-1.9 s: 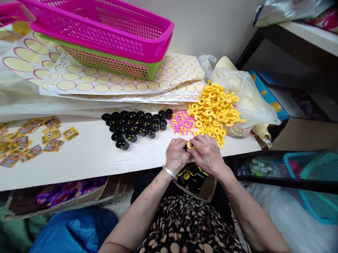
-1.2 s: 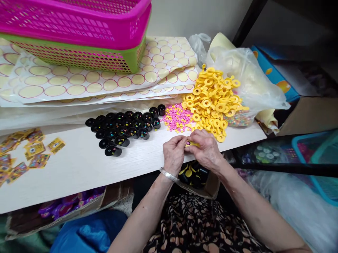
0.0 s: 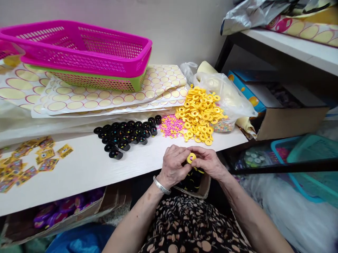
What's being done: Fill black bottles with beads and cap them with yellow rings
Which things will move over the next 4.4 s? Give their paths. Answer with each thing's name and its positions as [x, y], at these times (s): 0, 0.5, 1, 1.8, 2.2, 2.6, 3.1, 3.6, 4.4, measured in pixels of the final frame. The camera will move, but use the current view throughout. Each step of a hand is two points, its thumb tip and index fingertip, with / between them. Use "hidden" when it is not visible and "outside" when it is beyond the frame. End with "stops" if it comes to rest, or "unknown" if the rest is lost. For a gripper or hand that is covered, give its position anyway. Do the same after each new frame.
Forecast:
black bottle with yellow base: [189, 163] [197, 167] [195, 174] [195, 180] [190, 174] hidden hidden hidden hidden
black bottle with yellow base: [143, 139] [143, 139] [143, 139] [143, 139] [143, 141] [143, 142] [143, 144] [164, 150] [166, 150]
left hand: [192, 162]/[193, 157] [199, 172]/[200, 174] [198, 178]/[200, 178] [204, 188]/[200, 180] [161, 150]/[153, 144] [146, 140]/[139, 141] [147, 143]/[142, 142] [169, 152]/[163, 145] [170, 153]/[168, 146]
right hand: [191, 163]/[187, 148] [191, 176]/[188, 164] [191, 184]/[188, 169] [194, 189]/[188, 176] [187, 180]/[184, 169] [190, 154]/[189, 158] [173, 140]/[171, 141] [178, 147]/[177, 151] [177, 151]/[176, 155]

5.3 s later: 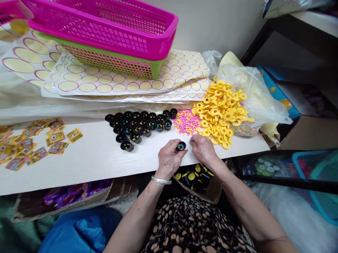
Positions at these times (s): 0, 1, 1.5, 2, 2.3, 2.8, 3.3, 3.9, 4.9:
black bottle with yellow base: [181, 146] [179, 148] [181, 148] [180, 148] [181, 145] [182, 146] [182, 146] [193, 146] [193, 146]
left hand: [186, 151]/[184, 143] [183, 151]/[185, 146] [186, 150]/[186, 146] [183, 151]/[186, 145] [185, 150]/[185, 144] [183, 153]/[176, 140] [177, 153]/[178, 151] [197, 151]/[195, 143] [199, 152]/[196, 146]
right hand: [195, 142]/[191, 144] [185, 145]/[182, 148] [185, 144]/[184, 148] [184, 145]/[182, 149] [189, 145]/[185, 147] [211, 153]/[207, 152] [187, 158]/[184, 159] [205, 143]/[203, 147] [206, 143]/[202, 143]

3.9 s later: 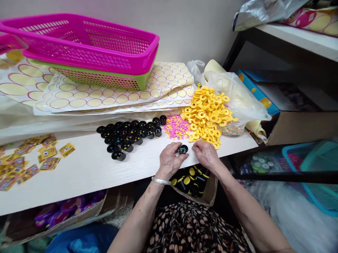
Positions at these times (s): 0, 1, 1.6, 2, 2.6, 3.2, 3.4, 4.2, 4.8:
right hand: [194, 146]/[194, 150] [195, 146]/[192, 147] [193, 144]/[191, 146] [194, 149]/[192, 151] [189, 148]/[186, 150] [189, 150]/[184, 153] [189, 150]/[185, 154] [222, 133]/[221, 132] [228, 130]/[228, 128]

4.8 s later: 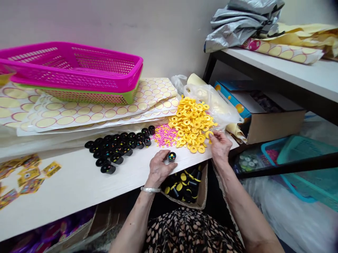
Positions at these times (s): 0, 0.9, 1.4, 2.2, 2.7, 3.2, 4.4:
black bottle with yellow base: [172, 157] [170, 161] [170, 162] [170, 157] [169, 162] [172, 162] [187, 186]
yellow ring cap: [209, 134] [172, 157] [171, 158] [173, 152] [171, 158] [172, 158] [190, 177]
left hand: [174, 164]/[172, 152] [170, 156]/[173, 157] [170, 156]/[173, 154] [172, 152]/[172, 155] [172, 153]/[170, 159] [174, 151]/[171, 159] [195, 185]/[193, 174]
right hand: [209, 134]/[209, 133] [172, 153]/[171, 156] [171, 154]/[170, 155] [168, 155]/[171, 155] [167, 164]/[169, 160] [170, 157]/[171, 158] [204, 185]/[192, 169]

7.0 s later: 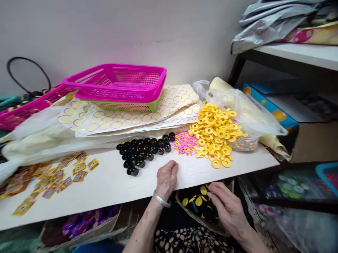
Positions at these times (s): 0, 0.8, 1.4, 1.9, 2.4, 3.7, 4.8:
black bottle with yellow base: [167, 148] [167, 148] [167, 148] [167, 148] [167, 148] [183, 167] [185, 170]
yellow ring cap: hidden hidden hidden hidden hidden [201, 164] [182, 166]
left hand: [177, 165]/[179, 170] [140, 181]/[140, 177] [135, 177]/[132, 173] [136, 176]/[132, 174] [138, 181]/[134, 175] [186, 171]/[183, 161] [173, 168]/[173, 162]
right hand: [211, 196]/[206, 191] [172, 176]/[164, 173] [140, 175]/[133, 177] [150, 177]/[146, 175] [211, 165]/[215, 163] [206, 169]/[204, 174] [180, 169]/[180, 166]

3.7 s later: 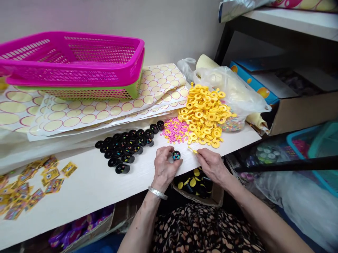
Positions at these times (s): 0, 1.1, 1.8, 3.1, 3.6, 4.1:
black bottle with yellow base: [176, 156] [178, 159] [177, 160] [201, 189] [211, 204] [183, 169]
yellow ring cap: [193, 150] [175, 155] [177, 156] [204, 183] [213, 198] [183, 164]
left hand: [179, 160]/[175, 150] [165, 159]/[164, 153] [174, 151]/[174, 160] [211, 196]/[209, 177] [219, 211]/[215, 190] [189, 171]/[181, 162]
right hand: [199, 154]/[197, 159] [173, 159]/[173, 156] [174, 160]/[173, 156] [204, 162]/[196, 174] [227, 209]/[205, 190] [180, 176]/[178, 170]

